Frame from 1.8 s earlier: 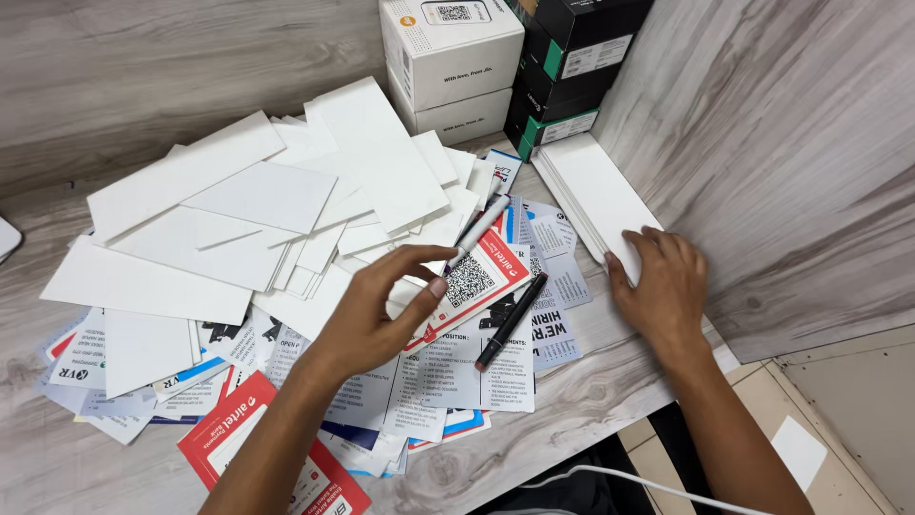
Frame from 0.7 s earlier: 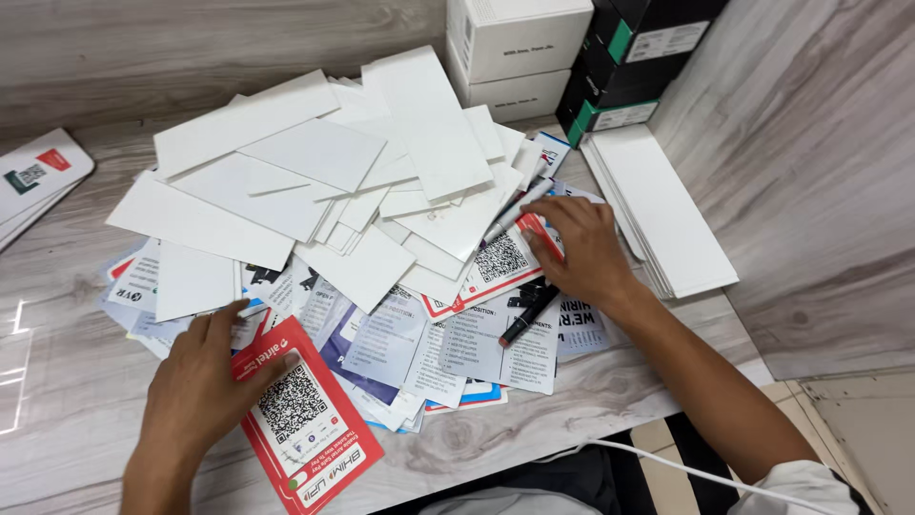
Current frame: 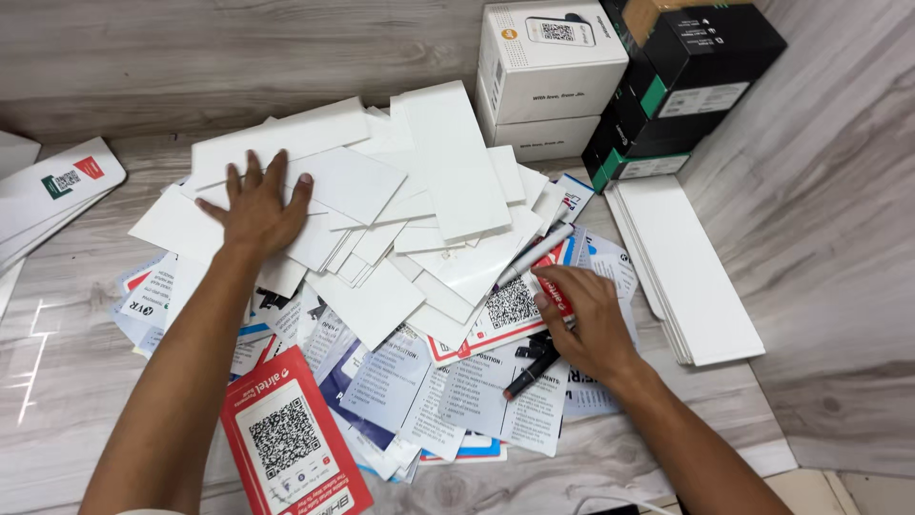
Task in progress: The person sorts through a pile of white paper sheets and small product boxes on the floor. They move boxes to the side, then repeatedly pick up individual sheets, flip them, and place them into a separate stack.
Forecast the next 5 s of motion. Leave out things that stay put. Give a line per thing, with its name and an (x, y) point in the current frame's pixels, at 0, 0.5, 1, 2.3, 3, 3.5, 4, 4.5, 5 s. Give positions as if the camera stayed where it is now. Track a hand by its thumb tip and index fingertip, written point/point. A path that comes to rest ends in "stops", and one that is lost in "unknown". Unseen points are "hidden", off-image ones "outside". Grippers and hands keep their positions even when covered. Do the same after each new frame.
bunch of white paper sheets: (289, 200) (312, 198) (314, 194) (270, 189) (448, 233) (596, 221) (495, 206) (428, 327) (393, 262)
left hand: (308, 178)/(283, 153) (299, 259)/(315, 156) (350, 252)/(314, 170) (306, 234)/(259, 153) (310, 372)/(306, 240) (464, 381)/(456, 235) (464, 378)/(436, 236) (431, 409)/(422, 295) (396, 264)/(425, 250)
right hand: (540, 298)/(539, 274) (530, 301)/(528, 278) (529, 301)/(528, 276) (532, 304)/(531, 279) (588, 309)/(635, 219) unknown

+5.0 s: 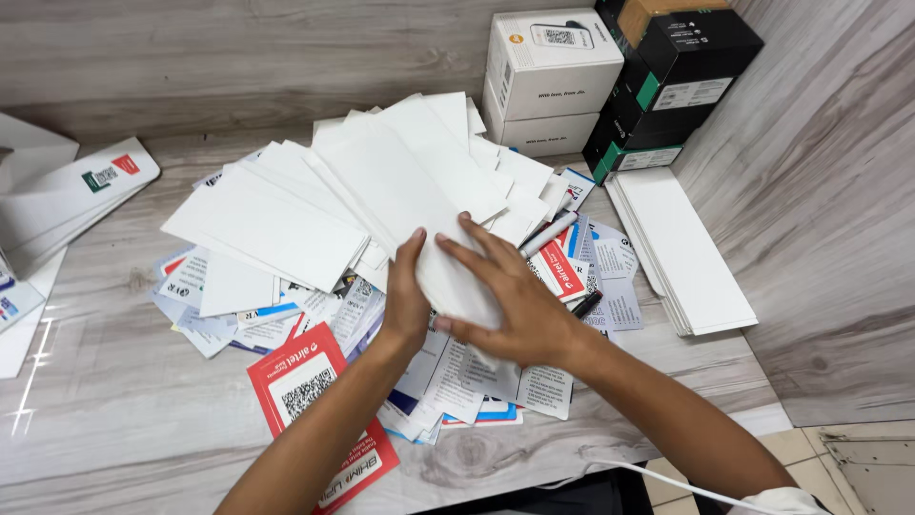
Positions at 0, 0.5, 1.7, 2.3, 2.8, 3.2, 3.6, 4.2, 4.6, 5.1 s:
bunch of white paper sheets: (415, 229) (424, 263) (440, 271) (439, 268) (437, 269) (430, 257) (408, 242) (420, 266) (423, 260) (427, 258)
white paper sheet: (420, 226) (431, 257) (641, 233) (683, 244) (674, 237) (678, 241) (678, 241) (678, 241) (678, 241) hidden
off-white paper sheet: hidden hidden (446, 269) (445, 266) (443, 266) (437, 256) (416, 239) (449, 227) (532, 225) (684, 251)
left hand: (414, 237)/(438, 230) (430, 271)/(450, 259) (445, 290)/(473, 259) (446, 290)/(470, 260) (444, 289)/(471, 254) (447, 278)/(447, 266) (435, 268)/(440, 253) (441, 291)/(448, 277) (438, 299)/(453, 235) (442, 297)/(457, 224)
right hand: (438, 331)/(441, 240) (443, 312)/(449, 250) (618, 280)/(645, 235) (667, 257)/(690, 237) (666, 268)/(681, 262) (577, 275)/(583, 246) (447, 326)/(445, 259) (464, 314)/(475, 250) (539, 311)/(553, 257) (668, 303)/(683, 273)

